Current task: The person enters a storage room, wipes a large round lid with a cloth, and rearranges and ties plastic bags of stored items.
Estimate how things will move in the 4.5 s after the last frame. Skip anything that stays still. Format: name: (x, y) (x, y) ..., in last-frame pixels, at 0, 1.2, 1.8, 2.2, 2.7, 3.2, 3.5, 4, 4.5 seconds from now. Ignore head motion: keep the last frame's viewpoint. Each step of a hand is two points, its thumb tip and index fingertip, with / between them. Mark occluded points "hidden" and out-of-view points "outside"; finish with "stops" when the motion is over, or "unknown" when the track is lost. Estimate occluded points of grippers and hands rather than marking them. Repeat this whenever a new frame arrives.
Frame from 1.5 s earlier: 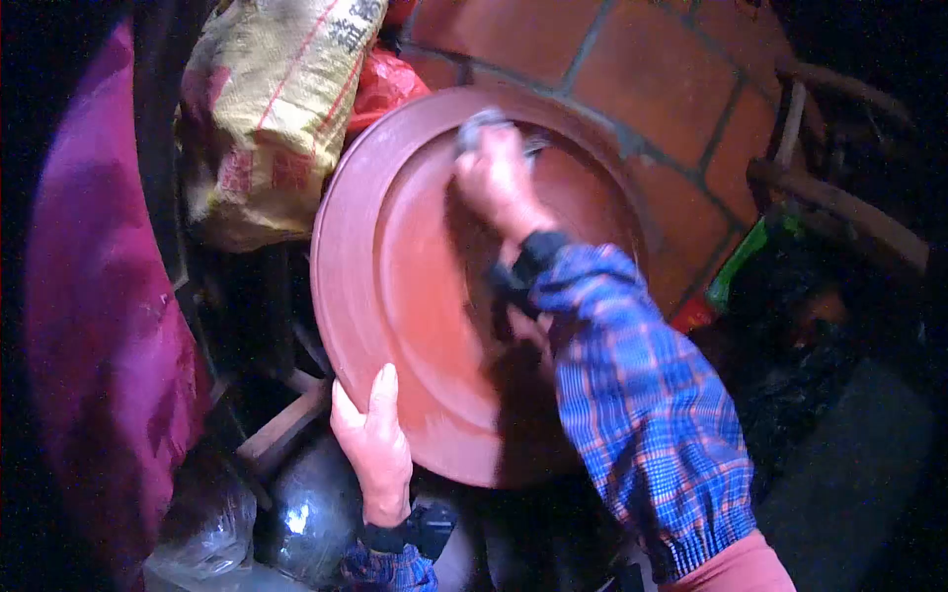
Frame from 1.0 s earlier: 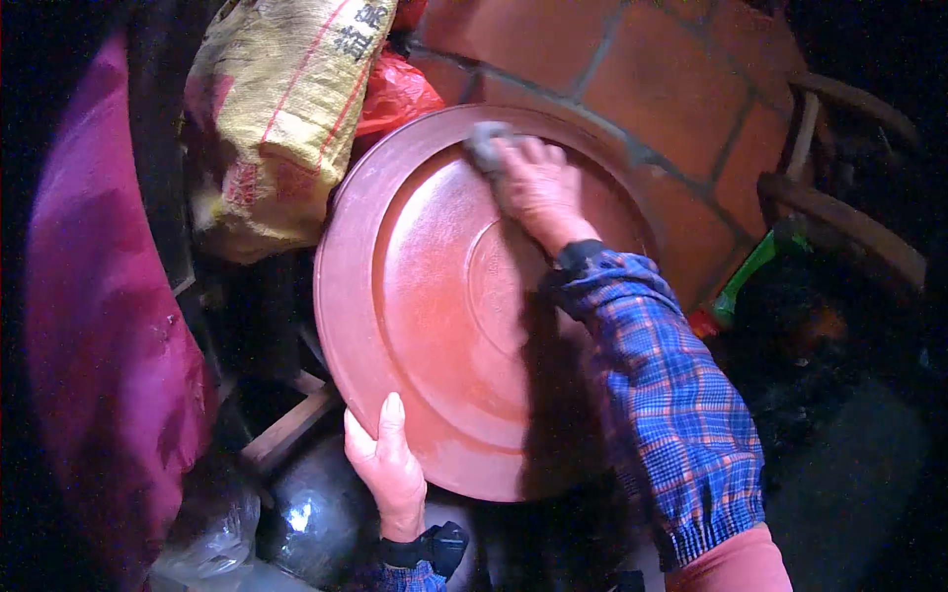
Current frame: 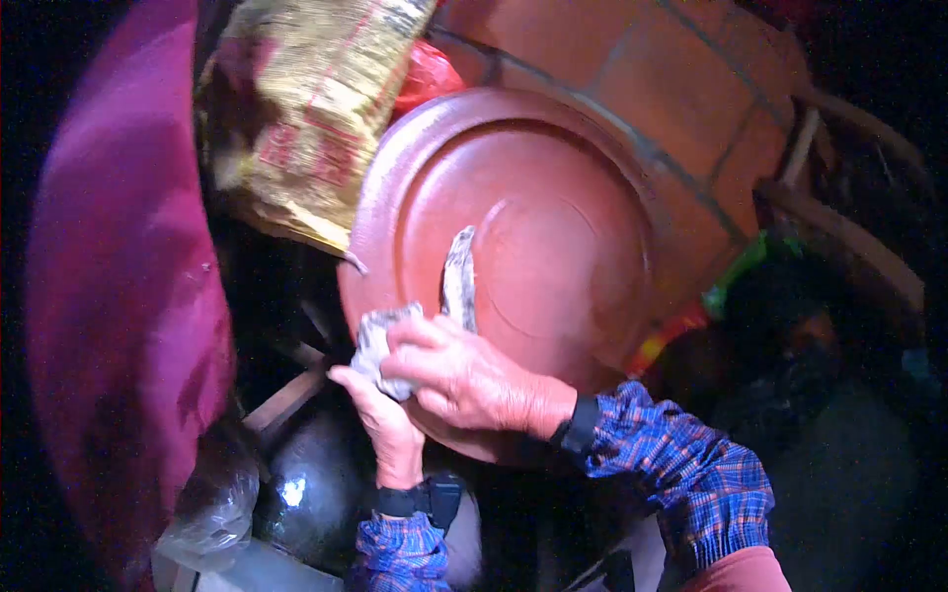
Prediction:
large round reddish-brown lid: (511, 274) (532, 292) (540, 293) (530, 287) (527, 278) (529, 264) (515, 256) (516, 260) (510, 255)
gray wiping cloth: (388, 346) (542, 434) (539, 376) (496, 384) (482, 362) (474, 306) (617, 197) (548, 169) (470, 159)
left hand: (334, 360)/(384, 328) (387, 339)/(398, 320) (406, 356)/(407, 332) (399, 347)/(401, 322) (404, 349)/(400, 324) (404, 349)/(407, 331) (401, 338)/(399, 321) stops
right hand: (423, 388)/(391, 369) (555, 467)/(539, 459) (570, 389)/(566, 346) (515, 404)/(497, 383) (512, 377)/(504, 342) (494, 315)/(495, 293) (612, 199)/(609, 195) (555, 195)/(558, 175) (494, 191)/(479, 165)

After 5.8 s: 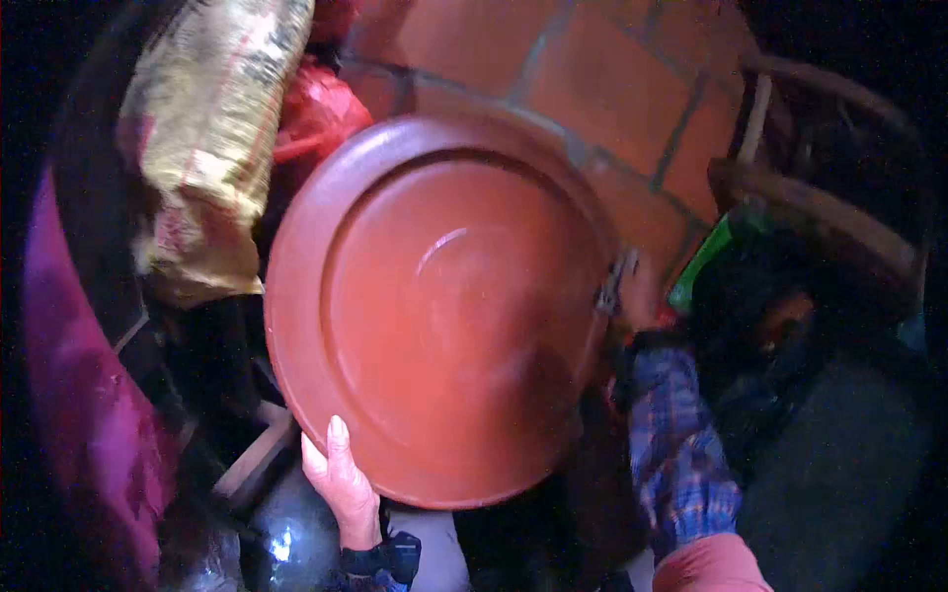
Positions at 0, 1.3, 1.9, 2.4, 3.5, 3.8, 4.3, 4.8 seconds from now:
large round reddish-brown lid: (452, 305) (450, 303) (443, 315) (445, 307) (448, 319) (446, 318) (455, 319) (480, 276)
gray wiping cloth: (618, 284) (556, 360) (436, 391) (420, 414) (482, 409) (515, 410) (568, 423) (531, 224)
left hand: (333, 419)/(321, 396) (327, 412)/(321, 389) (322, 413)/(324, 390) (323, 412)/(325, 390) (321, 423)/(343, 388) (317, 419)/(331, 385) (322, 408)/(344, 378) (365, 370)/(374, 363)
right hand: (620, 256)/(621, 244) (562, 353)/(573, 333) (457, 408)/(446, 377) (429, 422)/(418, 400) (489, 434)/(485, 411) (525, 421)/(514, 408) (584, 438)/(579, 421) (525, 230)/(521, 217)

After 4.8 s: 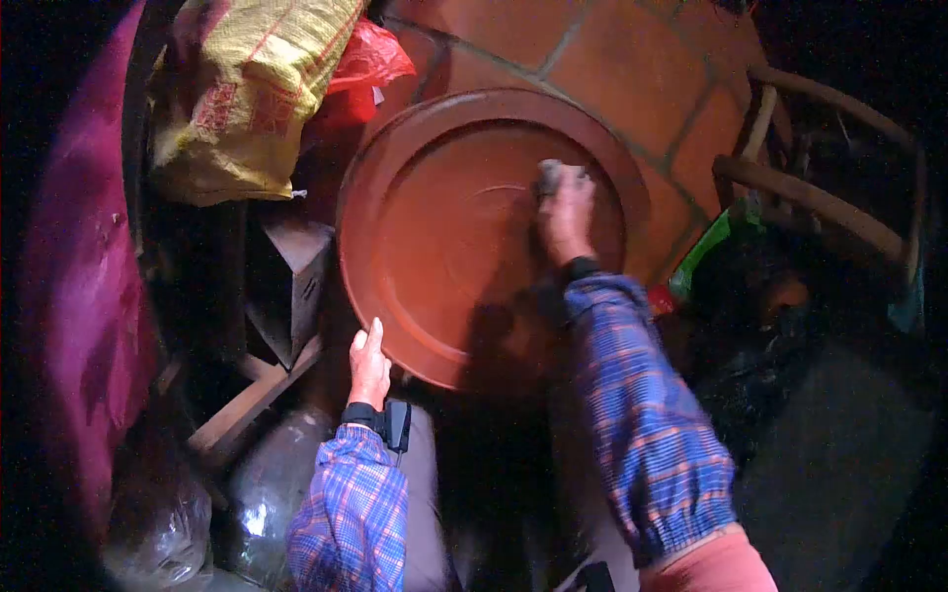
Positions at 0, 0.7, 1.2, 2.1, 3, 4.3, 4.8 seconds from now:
large round reddish-brown lid: (492, 240) (473, 220) (470, 214) (462, 236) stops
gray wiping cloth: (554, 181) (605, 186) (594, 182) (831, 419) hidden hidden hidden
left hand: (371, 317)/(379, 315) (365, 296)/(353, 295) (373, 295)/(361, 293) unknown
right hand: (549, 185)/(545, 174) (607, 190)/(610, 157) (592, 181)/(592, 155) (856, 405)/(838, 379) unknown

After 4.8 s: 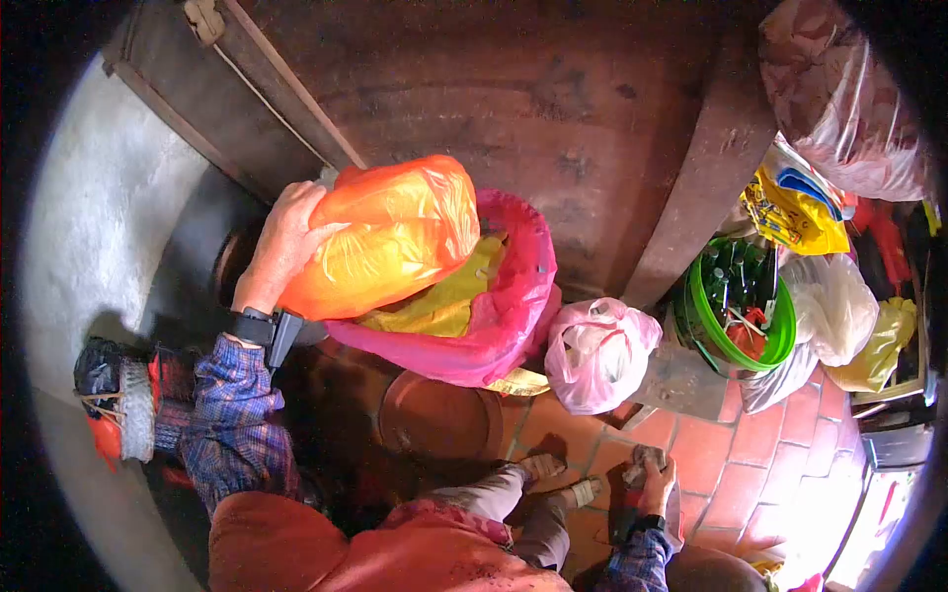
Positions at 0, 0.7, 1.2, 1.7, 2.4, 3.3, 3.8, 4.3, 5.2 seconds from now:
gray wiping cloth: (641, 468) (635, 474) (625, 472) (624, 479) (623, 471) (643, 443) (689, 378) stops
large knotted orange plastic bag: (382, 237) (426, 254) (427, 253) (426, 257) (418, 246) (426, 249) (438, 257) (431, 252) (431, 252)
red and white paper gift bag: (646, 511) (646, 511) (646, 511) (646, 511) (646, 511) (646, 511) (646, 511) (654, 511) (645, 492)
left hand: (337, 227)/(327, 197) (400, 309)/(391, 282) (384, 253)/(375, 229) (375, 258)/(348, 242) (364, 262)/(319, 237) (423, 265)/(408, 224) (423, 281)/(418, 248) (478, 451)/(469, 448) (646, 486)/(642, 479)
right hand: (646, 461)/(656, 450) (639, 465)/(647, 456) (629, 460)/(637, 452) (630, 467)/(639, 460) (625, 462)/(632, 454) (654, 446)/(671, 445) (688, 405)/(708, 391) (663, 548)/(666, 550) (649, 512)/(670, 512)

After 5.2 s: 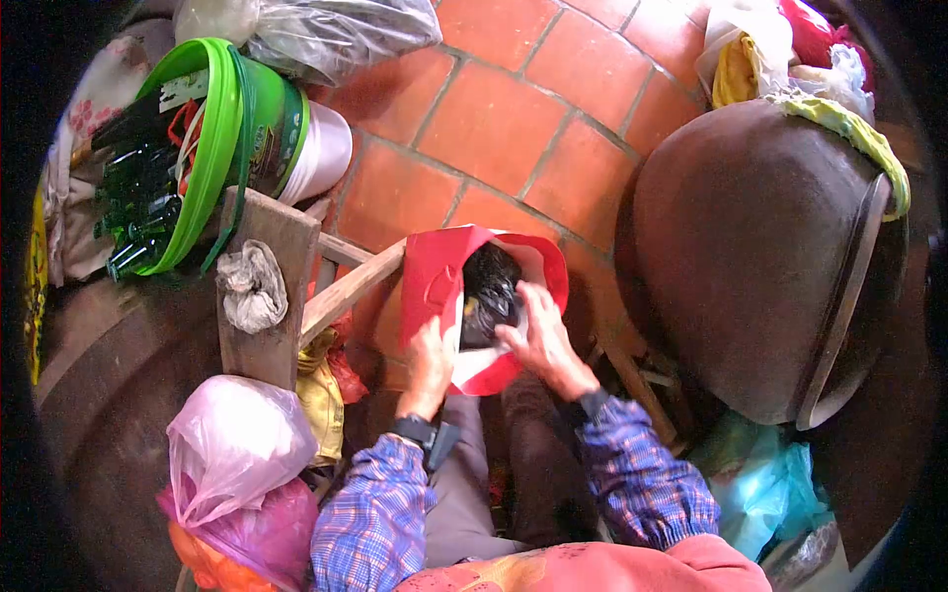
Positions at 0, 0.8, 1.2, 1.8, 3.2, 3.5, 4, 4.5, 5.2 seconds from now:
red and white paper gift bag: (477, 303) (582, 252) (530, 233) (445, 162) (492, 134) stops
knotted black plastic bag: (490, 293) (576, 329) (551, 366) (654, 358) outside outside outside hidden hidden
left hand: (452, 327)/(440, 327) (494, 292)/(496, 284) (461, 291)/(463, 286) (417, 233)/(405, 218) (274, 571)/(248, 522) (241, 560)/(228, 527) outside unknown
right hand: (502, 332)/(523, 282) (620, 413)/(610, 374) (621, 466)/(615, 447) (702, 458)/(687, 422) (569, 452)/(503, 366) outside/(287, 551) outside/(228, 564) unknown

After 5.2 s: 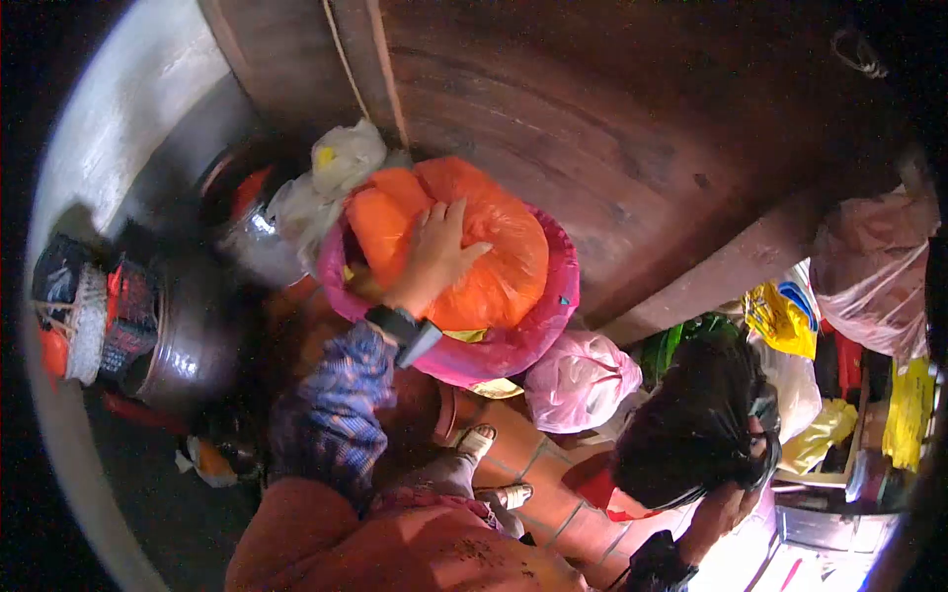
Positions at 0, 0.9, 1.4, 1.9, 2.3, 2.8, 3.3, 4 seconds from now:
large knotted orange plastic bag: (449, 244) (268, 227) (242, 387) (342, 233) (408, 235) (408, 239) (421, 248) (415, 243)
knotted black plastic bag: (696, 422) (622, 249) (489, 247) (514, 255) (506, 238) stops
left hand: (474, 227)/(459, 208) (190, 162)/(185, 149) (162, 377)/(152, 342) (287, 220)/(279, 192) (427, 272)/(403, 252) (361, 214)/(339, 204) (385, 247)/(366, 239) (336, 181)/(330, 176)
right hand: (744, 459)/(747, 435) (707, 273)/(729, 243) (507, 253)/(493, 231) (496, 272)/(483, 257) (492, 240)/(502, 202) (437, 280)/(445, 225) (434, 309)/(425, 254) (431, 309)/(423, 253)

